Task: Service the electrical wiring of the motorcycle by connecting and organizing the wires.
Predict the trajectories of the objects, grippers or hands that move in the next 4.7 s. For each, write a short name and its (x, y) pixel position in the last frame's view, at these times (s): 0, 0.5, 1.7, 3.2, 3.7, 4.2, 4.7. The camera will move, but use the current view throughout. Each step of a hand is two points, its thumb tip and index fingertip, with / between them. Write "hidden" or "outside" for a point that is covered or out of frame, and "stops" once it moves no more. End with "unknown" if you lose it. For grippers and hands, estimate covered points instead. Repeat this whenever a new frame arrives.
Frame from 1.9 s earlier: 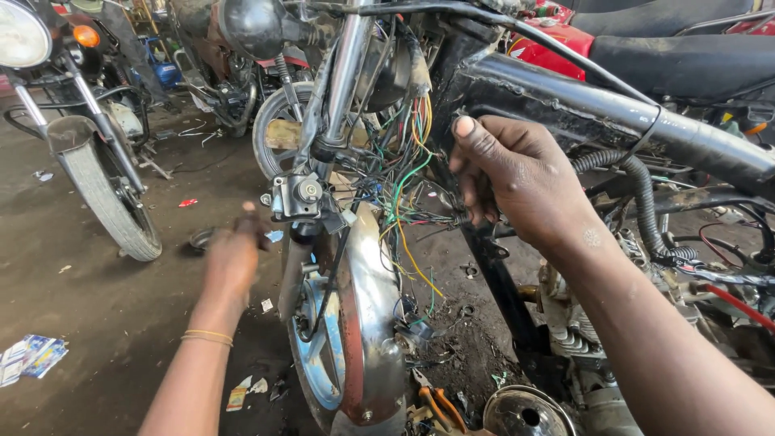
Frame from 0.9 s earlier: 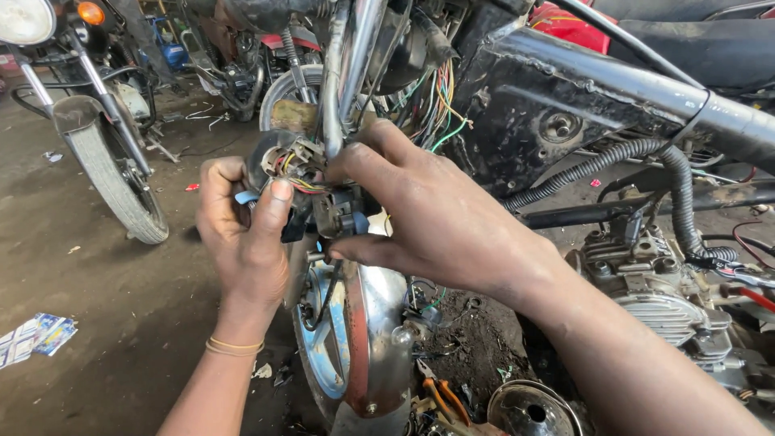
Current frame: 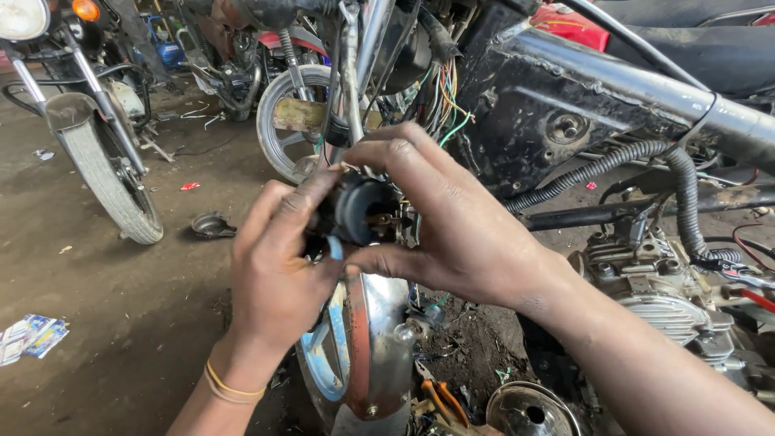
handlebar switch assembly: (351, 212) (340, 225) (306, 239) (297, 233) (305, 230) stops
left hand: (365, 243)/(330, 169) (348, 235)/(330, 171) (297, 231)/(303, 194) (300, 220)/(290, 196) (301, 217)/(276, 155) (283, 218)/(269, 162) (277, 205)/(286, 163)
right hand: (349, 274)/(346, 157) (353, 252)/(342, 177) (313, 206)/(265, 162) (333, 194)/(275, 136) (316, 177)/(286, 134) (309, 173)/(291, 129) (306, 171)/(287, 129)

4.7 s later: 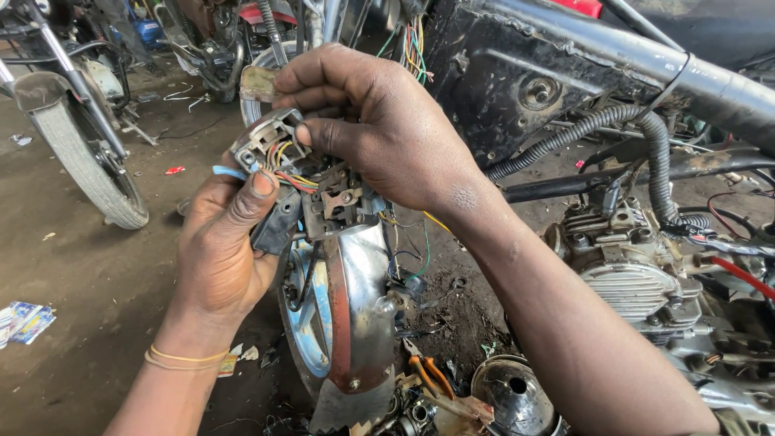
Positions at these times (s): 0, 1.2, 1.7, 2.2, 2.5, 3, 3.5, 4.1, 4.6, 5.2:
handlebar switch assembly: (300, 178) (310, 182) (307, 185) (307, 185) (310, 184) (310, 185) (314, 185) (309, 185) stops
left hand: (269, 176)/(277, 134) (282, 194)/(275, 130) (279, 193)/(268, 127) (282, 197)/(274, 129) (284, 193)/(270, 139) (300, 201)/(264, 137) (307, 208)/(256, 130) (295, 210)/(245, 123) (289, 201)/(244, 127) (283, 199)/(260, 137)
right hand: (298, 141)/(276, 95) (327, 144)/(277, 100) (319, 140)/(281, 100) (319, 145)/(282, 104) (322, 146)/(286, 110) (327, 150)/(290, 123) (332, 154)/(296, 118) (315, 165)/(279, 127) (314, 161)/(294, 118) (312, 157)/(286, 117)

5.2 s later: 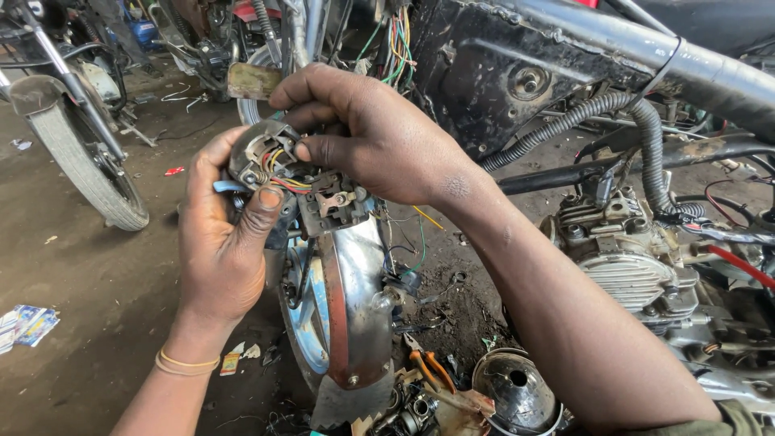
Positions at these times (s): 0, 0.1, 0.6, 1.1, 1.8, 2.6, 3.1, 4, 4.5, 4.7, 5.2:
handlebar switch assembly: (294, 179) (295, 179) (301, 179) (295, 180) (293, 187) (275, 166) (227, 111) (310, 188) stops
yellow wire: (426, 217) (426, 217) (426, 217) (426, 217) (426, 217) (426, 217) (426, 217) (426, 217) (411, 154) (350, 141) (325, 130)
orange-handled pliers: (425, 365) (425, 365) (425, 365) (425, 365) (425, 365) (411, 355) hidden hidden hidden hidden hidden
left hand: (270, 193)/(247, 132) (270, 194)/(248, 129) (278, 198)/(253, 130) (276, 197)/(254, 138) (307, 208)/(273, 144) (324, 230)/(317, 232) (303, 189)/(283, 217) (429, 222)/(417, 210) (379, 199)/(377, 214) (310, 167)/(296, 182) (250, 143)/(276, 133)
right hand: (300, 151)/(272, 111) (299, 154)/(268, 116) (304, 158)/(270, 119) (305, 160)/(284, 121) (311, 172)/(277, 136) (406, 378)/(419, 360) unknown

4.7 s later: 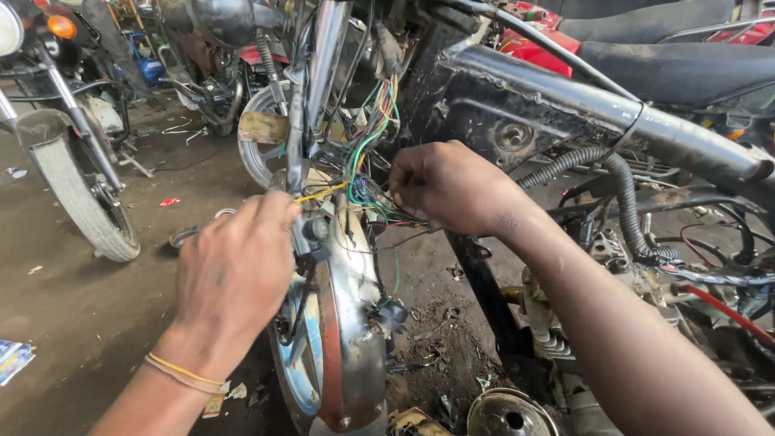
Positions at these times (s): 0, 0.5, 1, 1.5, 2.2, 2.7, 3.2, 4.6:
yellow wire: (323, 193) (306, 187) (387, 238) (386, 194) (418, 206) (416, 187) stops
headlight bulb with wired socket: (385, 321) (385, 321) (385, 321) (385, 321) (394, 333) (386, 338) (379, 343) (375, 380)
left hand: (292, 210)/(281, 222) (243, 192)/(265, 183) (398, 337)/(408, 328) (362, 308)/(382, 265) (389, 343)/(383, 322) (373, 281)/(376, 273) (387, 285)/(389, 273) (386, 269)/(393, 301)
right hand: (408, 194)/(401, 200) (423, 201)/(419, 204) (415, 219)/(415, 221) (385, 274)/(376, 258) (428, 227)/(425, 225) (406, 258)/(412, 259) (425, 267)/(440, 268) (416, 276)/(436, 275)

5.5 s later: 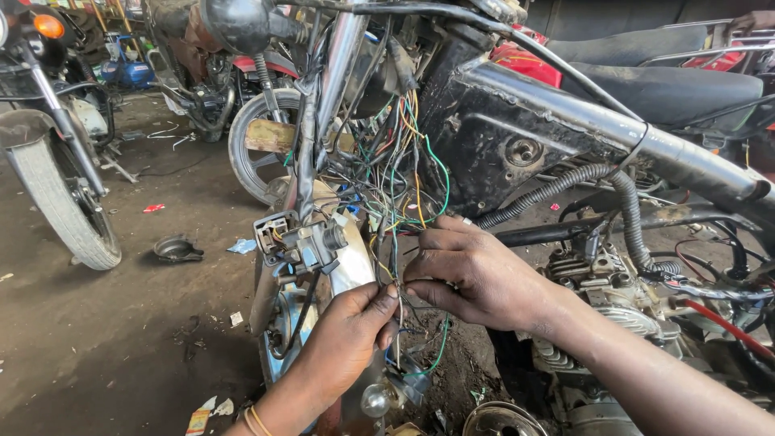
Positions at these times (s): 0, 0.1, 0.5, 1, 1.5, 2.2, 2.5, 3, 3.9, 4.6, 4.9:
headlight bulb with wired socket: (379, 397) (381, 394) (377, 390) (375, 390) (382, 378) (405, 401) (391, 380) (378, 395) (360, 373) (355, 379) (350, 376)
left hand: (396, 288)/(395, 321) (397, 287)/(395, 323) (396, 285)/(385, 330) (398, 290)/(377, 329) (397, 294)/(378, 327) (387, 282)/(364, 311) (393, 281)/(386, 293) (431, 335)/(427, 333) (397, 305)/(399, 316) (393, 308)/(396, 312) (379, 305)/(377, 307)
right hand: (409, 289)/(406, 285) (408, 292)/(404, 286) (406, 289)/(409, 284) (403, 282)/(403, 283) (402, 286)/(394, 285) (403, 283)/(409, 288) (402, 284)/(408, 289) (416, 293)/(389, 279) (431, 292)/(430, 293) (426, 269)/(435, 267) (427, 269)/(428, 264)

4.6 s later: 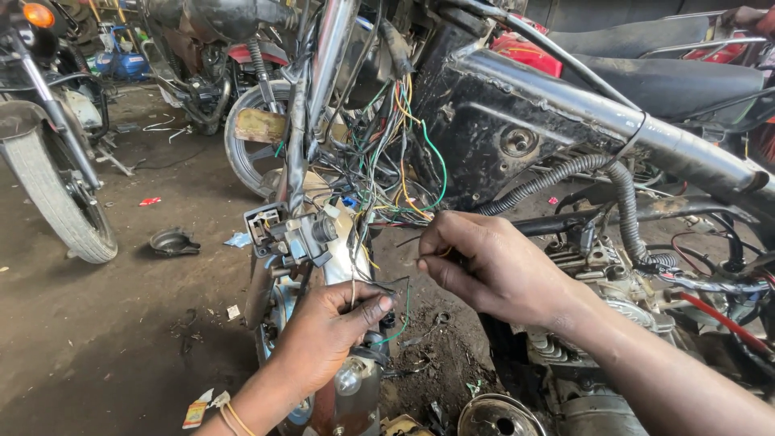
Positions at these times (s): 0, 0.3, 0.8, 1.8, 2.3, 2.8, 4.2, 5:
handlebar switch assembly: (292, 235) (292, 235) (292, 235) (305, 234) (304, 240) (327, 244) (336, 238) (346, 242)
yellow wire: (407, 200) (406, 198) (434, 189) (399, 189) stops
headlight bulb with wired socket: (350, 377) (345, 374) (383, 344) stops
left hand: (390, 304)/(393, 308) (376, 301)/(374, 303) (340, 296)/(339, 306) (306, 252)/(294, 247) (313, 251)/(314, 230) (325, 253)/(315, 242) (278, 237)/(320, 243) (339, 288)/(305, 217)
right hand: (423, 265)/(432, 263) (423, 266)/(424, 260) (435, 261)/(455, 270) (382, 293)/(393, 281) (357, 282)/(360, 226) (356, 267)/(365, 211) (357, 273)/(376, 218) (373, 260)/(385, 219)

